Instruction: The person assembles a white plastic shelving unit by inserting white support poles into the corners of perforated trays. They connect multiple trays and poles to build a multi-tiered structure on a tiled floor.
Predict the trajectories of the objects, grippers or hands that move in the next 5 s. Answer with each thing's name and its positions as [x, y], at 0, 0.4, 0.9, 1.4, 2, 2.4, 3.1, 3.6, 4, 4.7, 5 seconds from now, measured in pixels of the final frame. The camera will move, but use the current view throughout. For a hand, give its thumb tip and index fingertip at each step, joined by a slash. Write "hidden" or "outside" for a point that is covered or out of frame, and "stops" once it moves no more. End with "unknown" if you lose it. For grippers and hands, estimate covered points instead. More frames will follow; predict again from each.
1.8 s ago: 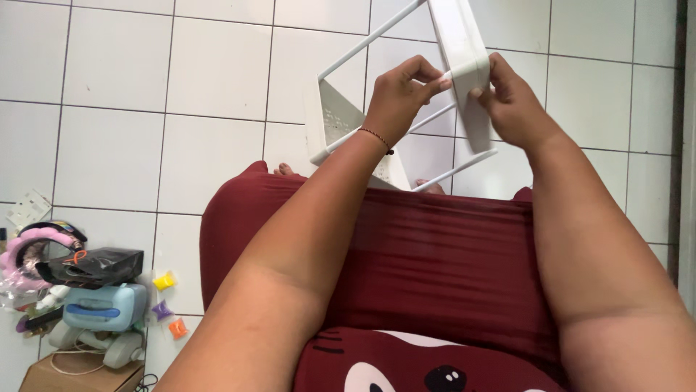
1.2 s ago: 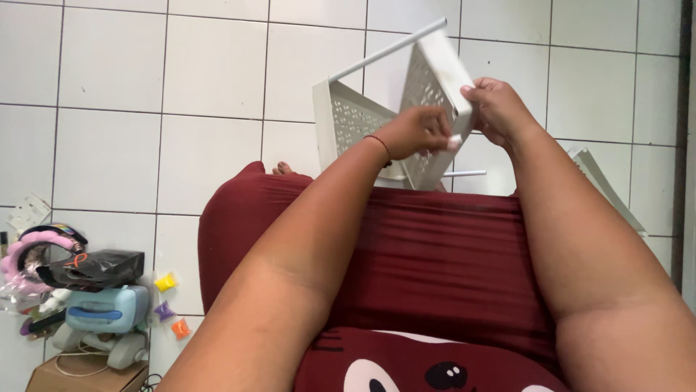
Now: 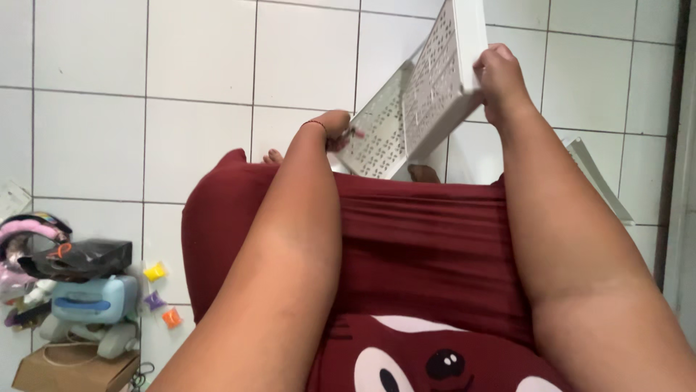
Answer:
white perforated tray: [444, 76] [451, 79] [463, 82] [449, 82] [439, 66] [458, 81] [460, 80] [458, 54] [497, 40] [502, 47] [495, 57]
white tray with four poles attached: [375, 131] [385, 109] [340, 138] [337, 143] [344, 143] [371, 141] [352, 118] [396, 101] [366, 66] [399, 106] [409, 128]
left hand: [355, 125]/[360, 134] [383, 81]/[374, 79] [408, 47]/[401, 49] [403, 45]/[398, 56] [389, 29]/[388, 57] [373, 55]/[381, 59] [346, 23]/[364, 28] [388, 136]/[391, 103] [420, 74]/[408, 92] [411, 31]/[403, 66] [402, 21]/[419, 58]
right hand: [480, 58]/[475, 55] [476, 80]/[480, 71] [486, 69]/[488, 36] [454, 75]/[463, 37] [432, 92]/[439, 44] [402, 131]/[390, 94] [567, 59]/[569, 73] [543, 81]/[554, 99] [562, 55]/[563, 78] [586, 71]/[596, 88] [574, 83]/[589, 98]

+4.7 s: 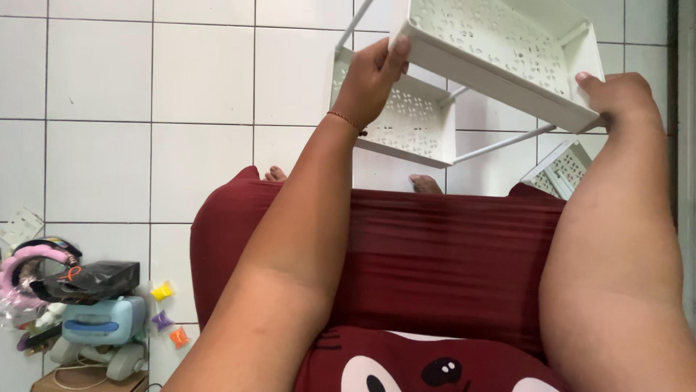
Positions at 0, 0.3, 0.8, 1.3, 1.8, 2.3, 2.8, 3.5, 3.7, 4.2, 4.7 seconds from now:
white perforated tray: [495, 54] [489, 64] [456, 76] [487, 75] [487, 76] [507, 80] [465, 54] [500, 71] [492, 75] [487, 80] [480, 77]
white tray with four poles attached: [394, 114] [405, 135] [394, 156] [399, 151] [397, 153] [400, 173] [383, 155] [337, 119] [325, 120] [319, 116] [309, 105]
left hand: [402, 43]/[397, 76] [395, 34]/[413, 68] [408, 68]/[408, 95] [405, 91]/[408, 118] [410, 90]/[400, 121] [412, 87]/[408, 120] [420, 86]/[400, 123] [468, 55]/[455, 66] [472, 49]/[454, 66] [482, 59]/[459, 68] [485, 67]/[462, 74]
right hand: [581, 75]/[592, 92] [570, 87]/[587, 101] [463, 87]/[460, 79] [429, 73]/[433, 71] [430, 74]/[437, 70] [424, 74]/[445, 72] [441, 68]/[448, 68] [513, 13]/[512, 24] [525, 18]/[517, 27] [521, 23]/[511, 38] [519, 30]/[506, 34]

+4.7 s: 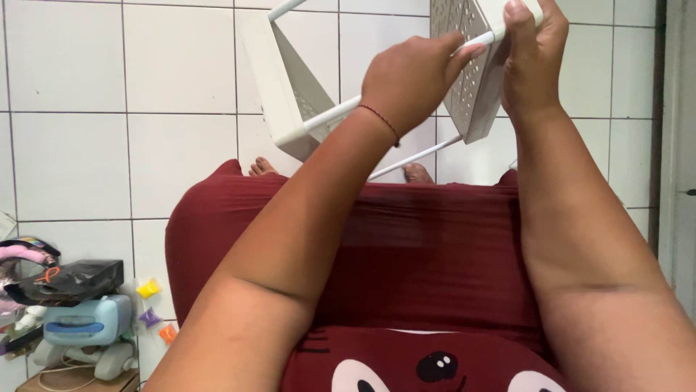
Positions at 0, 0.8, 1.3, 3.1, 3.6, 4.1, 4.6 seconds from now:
white perforated tray: [473, 60] [444, 46] [442, 70] [427, 65] [436, 83] [398, 52] [377, 24]
white tray with four poles attached: [291, 93] [279, 103] [238, 72] [431, 130] [431, 130] [481, 146] [481, 132]
left hand: [479, 49]/[454, 57] [309, 3]/outside outside [386, 58]/[378, 27] [397, 137]/[418, 131] [439, 62]/[427, 47] [381, 14]/[381, 38]
right hand: [515, 7]/[501, 12] [464, 87]/[455, 76] [481, 13]/[456, 19] [605, 50]/[608, 25] [468, 160]/[473, 150] [486, 70]/[471, 84] [403, 57]/[403, 76]

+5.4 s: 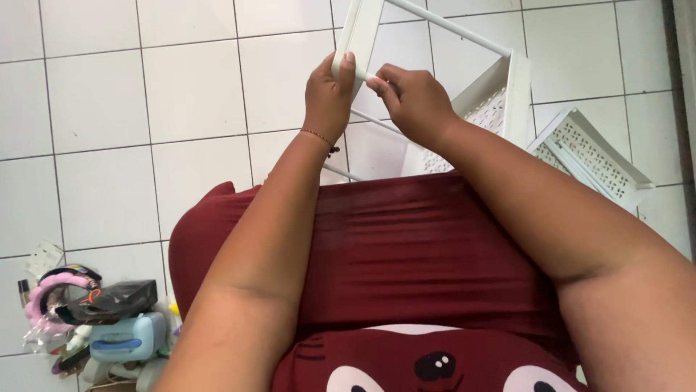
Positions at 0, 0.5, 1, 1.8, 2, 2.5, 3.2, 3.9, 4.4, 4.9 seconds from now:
white perforated tray: [355, 44] [350, 43] [366, 38] [338, 55] [335, 57] [334, 60] [313, 74] [363, 39] [336, 71] [348, 73]
white tray with four poles attached: [478, 122] [470, 121] [408, 162] [416, 150] [411, 159] [408, 157] [411, 147] [432, 102] [322, 125] [370, 126]
left hand: [350, 52]/[356, 73] [352, 58]/[356, 72] [317, 41]/[307, 72] [357, 16]/[349, 35] [350, 28]/[335, 52] [348, 28]/[332, 58] [346, 25]/[329, 54] [366, 76]/[355, 80] [409, 141]/[398, 129] [354, 65]/[345, 41]
right hand: [370, 81]/[381, 95] [367, 84]/[381, 96] [423, 29]/[440, 15] [372, 69]/[372, 90] [370, 75]/[372, 98] [366, 73]/[374, 99] [382, 87]/[390, 111] [481, 16]/[488, 48] [413, 72]/[434, 45] [375, 106]/[382, 69]

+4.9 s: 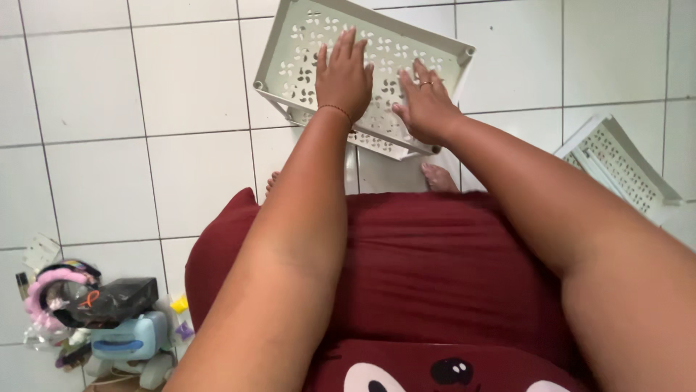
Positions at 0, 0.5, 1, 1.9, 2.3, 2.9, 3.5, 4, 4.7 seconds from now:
white perforated tray: [364, 74] [367, 63] [410, 65] [416, 86] stops
empty white perforated tray: hidden hidden hidden hidden [576, 316] [576, 316] [576, 316] [576, 316] [558, 311]
bunch of white poles: hidden hidden hidden hidden [549, 211] [549, 211] [539, 217] [580, 222] [559, 302]
left hand: [371, 67]/[361, 38] [366, 74]/[356, 42] [334, 44]/[307, 8] [369, 36]/[351, 0] [419, 128]/[440, 103] [428, 116]/[435, 110] [429, 127]/[436, 122] [420, 134]/[432, 129] [688, 193]/[690, 189]
right hand: [392, 112]/[402, 70] [377, 130]/[391, 73] [427, 107]/[431, 46] [431, 96]/[443, 52] [695, 171]/[691, 160] [478, 242]/[505, 241] [470, 242]/[486, 239] [501, 225]/[500, 226] [508, 292]/[507, 295]

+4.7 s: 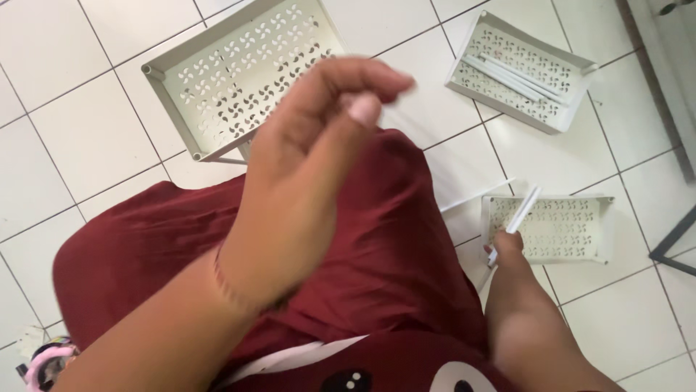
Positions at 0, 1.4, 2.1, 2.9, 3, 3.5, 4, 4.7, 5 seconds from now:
empty white perforated tray: [549, 229] [452, 141] [426, 117] stops
bunch of white poles: [511, 229] [445, 118] [451, 122] hidden hidden hidden hidden hidden hidden
white support pole: hidden hidden [441, 140] outside [241, 4] [214, 77] [202, 133] [190, 143] [180, 146]
left hand: [370, 108]/[396, 97] [430, 170]/[501, 190] [406, 125]/[464, 151] [168, 136]/[174, 127] [187, 130]/[199, 124] [247, 122]/[257, 125] [255, 124]/[267, 125] [256, 133]/[263, 123] [255, 130]/[260, 119]
right hand: [499, 224]/[501, 227] [424, 134]/[422, 138] [448, 151]/[438, 146] outside [199, 2]/[231, 51] [190, 129]/[207, 129] [196, 164]/[204, 156] [187, 171]/[192, 156] [173, 165]/[184, 157]

